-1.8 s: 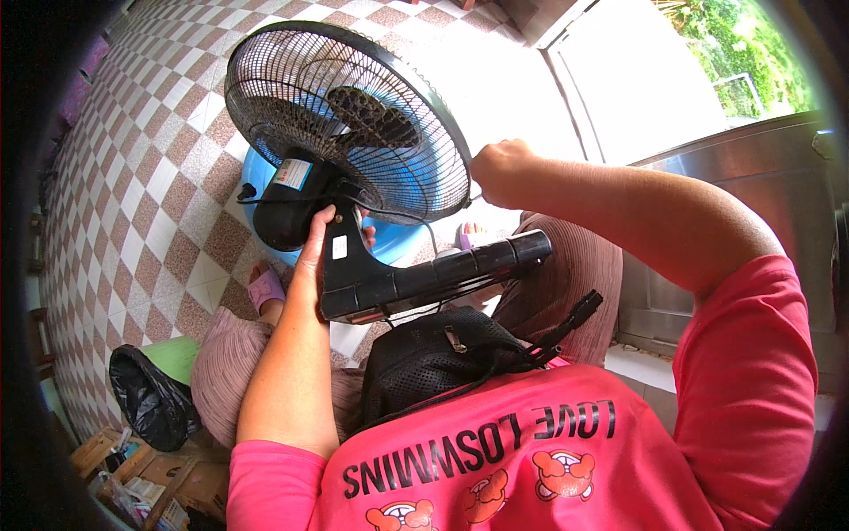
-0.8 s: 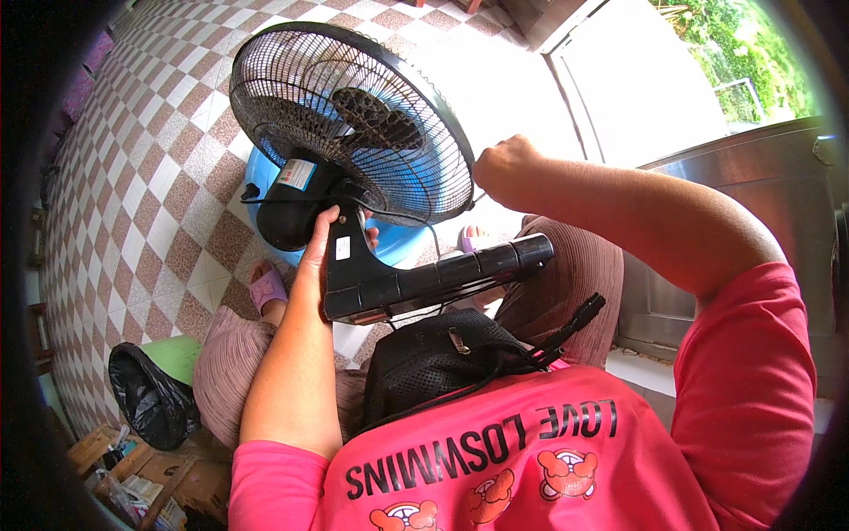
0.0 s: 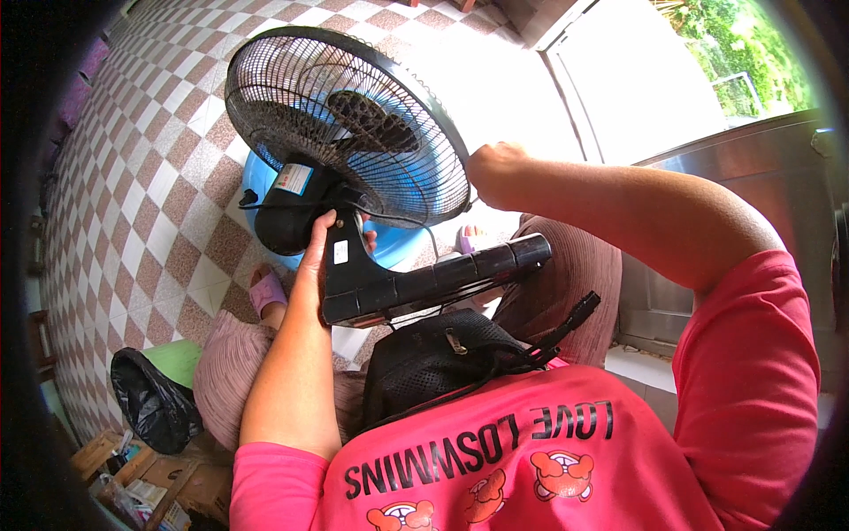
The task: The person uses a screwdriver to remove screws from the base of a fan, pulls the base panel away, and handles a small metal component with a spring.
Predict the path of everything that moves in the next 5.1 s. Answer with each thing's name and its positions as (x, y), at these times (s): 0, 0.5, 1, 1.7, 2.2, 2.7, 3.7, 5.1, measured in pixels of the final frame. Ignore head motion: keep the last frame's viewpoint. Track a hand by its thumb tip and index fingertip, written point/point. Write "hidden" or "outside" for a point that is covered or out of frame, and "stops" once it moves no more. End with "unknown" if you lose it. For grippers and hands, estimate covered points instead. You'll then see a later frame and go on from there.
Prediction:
black electric fan: (348, 183) (348, 182) (345, 185) (345, 180) (353, 175) (358, 168) (365, 165) (364, 166)
small clear-handled screwdriver: (478, 198) (479, 198) (519, 173) (512, 214) (501, 224) (513, 217) (514, 197) (511, 198)
left hand: (333, 206)/(364, 217) (334, 205)/(365, 217) (334, 204)/(364, 217) (334, 200)/(356, 214) (333, 197)/(357, 218) (334, 194)/(360, 217) stops
right hand: (487, 187)/(488, 186) (489, 186)/(490, 186) (531, 180)/(542, 178) (518, 220)/(525, 225) (508, 228)/(512, 231) (530, 226)/(529, 216) (526, 202)/(517, 197) (526, 199)/(514, 196)

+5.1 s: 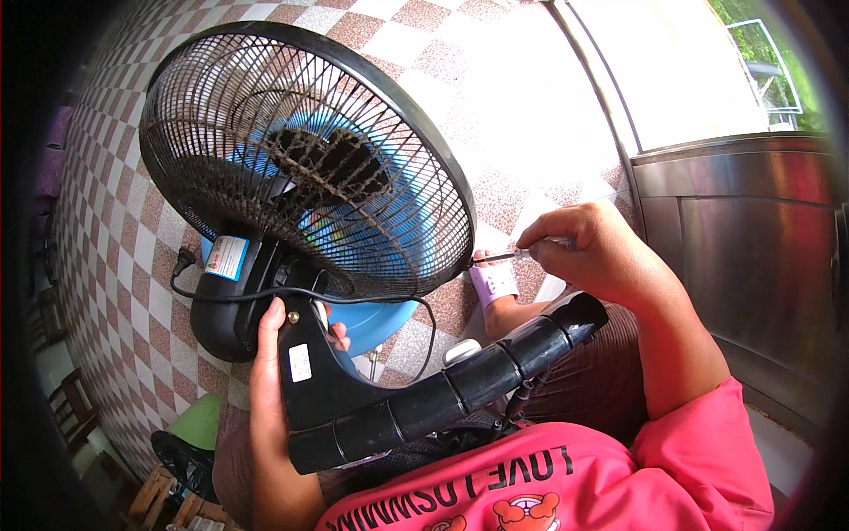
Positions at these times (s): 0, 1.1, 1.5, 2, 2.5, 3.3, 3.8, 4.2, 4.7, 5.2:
small clear-handled screwdriver: (523, 254) (502, 262) (503, 268) (502, 256) (500, 253) (477, 259) (462, 269) (469, 262) (471, 264) (478, 258)
left hand: (274, 299)/(320, 313) (278, 303)/(313, 316) (282, 308)/(311, 314) (282, 308)/(312, 313) (283, 309)/(314, 315) (283, 310)/(311, 313) (286, 310)/(323, 307) (283, 317)/(329, 297) stops
right hand: (545, 255)/(527, 247) (520, 265)/(508, 252) (528, 267)/(517, 259) (528, 256)/(516, 247) (526, 250)/(513, 243) (495, 248)/(492, 245) (491, 255)/(491, 252) (492, 246)/(491, 242) stops

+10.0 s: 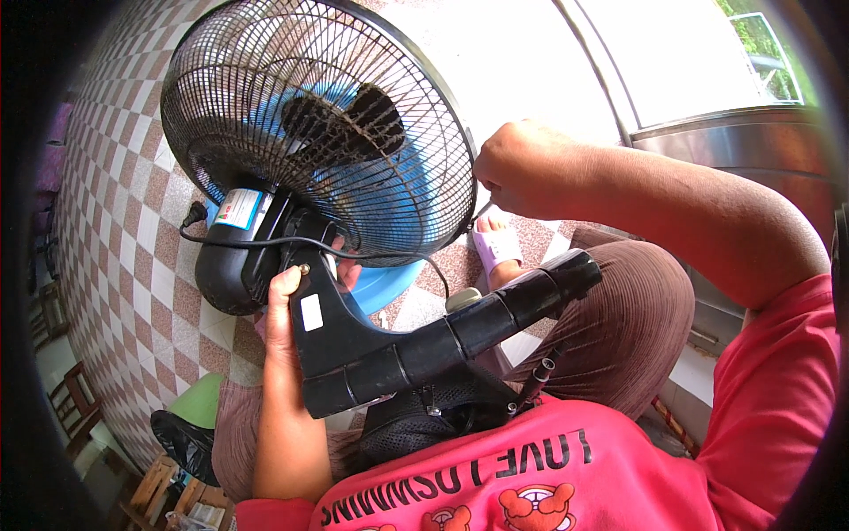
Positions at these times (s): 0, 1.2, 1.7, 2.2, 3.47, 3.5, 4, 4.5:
left hand: (293, 264)/(332, 244) (294, 261)/(332, 248) (294, 262)/(332, 253) (295, 261)/(334, 248) (291, 260)/(331, 250) (292, 261)/(330, 251) (296, 259)/(337, 245) (298, 247)/(333, 244)
right hand: (506, 188)/(504, 184) (511, 193)/(510, 186) (515, 200)/(521, 190) (505, 190)/(508, 187) (509, 191)/(507, 192) (510, 193)/(506, 193) (515, 202)/(515, 193) (503, 191)/(505, 186)

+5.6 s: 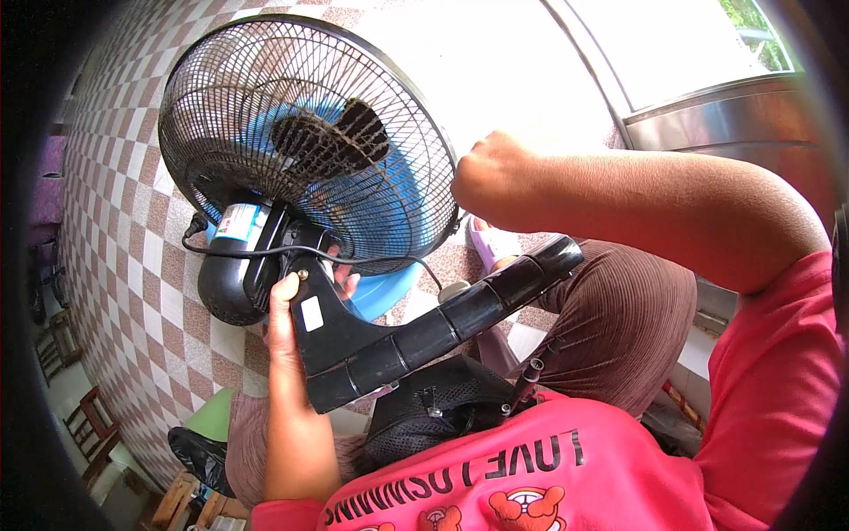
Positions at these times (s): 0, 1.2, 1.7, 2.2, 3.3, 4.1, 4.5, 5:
black electric fan: (309, 210) (315, 204) (315, 205) (341, 206) (308, 210) (287, 204) (302, 214) (303, 218)
small clear-handled screwdriver: (464, 215) (517, 144) (515, 179) (513, 198) (498, 112) (486, 123) (481, 122) (458, 133)
left hand: (291, 270)/(326, 259) (282, 274)/(319, 263) (281, 267)/(319, 257) (286, 265)/(320, 256) (293, 264)/(326, 260) (307, 198)/(327, 208) (316, 197)/(338, 204) (321, 183)/(343, 194)
right hand: (500, 199)/(497, 199) (535, 157)/(541, 159) (534, 189)/(542, 193) (530, 208)/(541, 207) (510, 128)/(513, 134) (497, 144)/(501, 140) (485, 141)/(492, 132) (472, 147)/(479, 141)

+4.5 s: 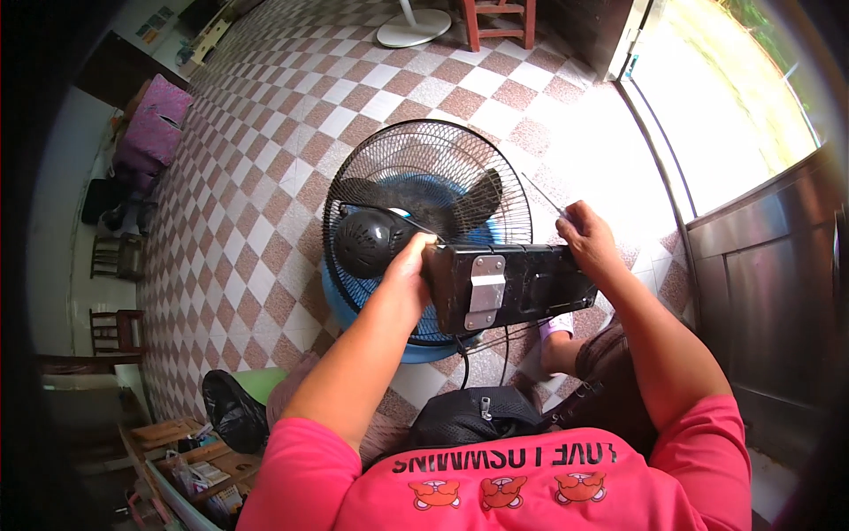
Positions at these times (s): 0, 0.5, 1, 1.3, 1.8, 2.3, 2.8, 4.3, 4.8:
black electric fan: (424, 236) (423, 241) (416, 243) (416, 243) (416, 248) (424, 224) (430, 219) (406, 285) (406, 285)
small clear-handled screwdriver: (557, 208) (540, 215) (527, 210) (536, 207) (542, 203) (550, 194) (554, 195) (398, 350) (393, 360)
blue plastic basin: (415, 268) (415, 268) (415, 268) (415, 268) (424, 265) (423, 239) (420, 233) (378, 318) (378, 318)
left hand: (433, 232)/(446, 243) (439, 224)/(451, 238) (432, 236)/(445, 251) (355, 292)/(363, 295) (360, 322)/(386, 326) (346, 294)/(375, 286) (341, 294)/(365, 289) (347, 360)/(352, 338) (322, 349)/(337, 335)
right hand: (557, 223)/(564, 217) (548, 226)/(555, 224) (534, 225)/(540, 225) (542, 220)/(547, 223) (548, 217)/(553, 219) (551, 205)/(554, 207) (551, 204)/(556, 206) (427, 360)/(422, 345) (441, 369)/(419, 364)

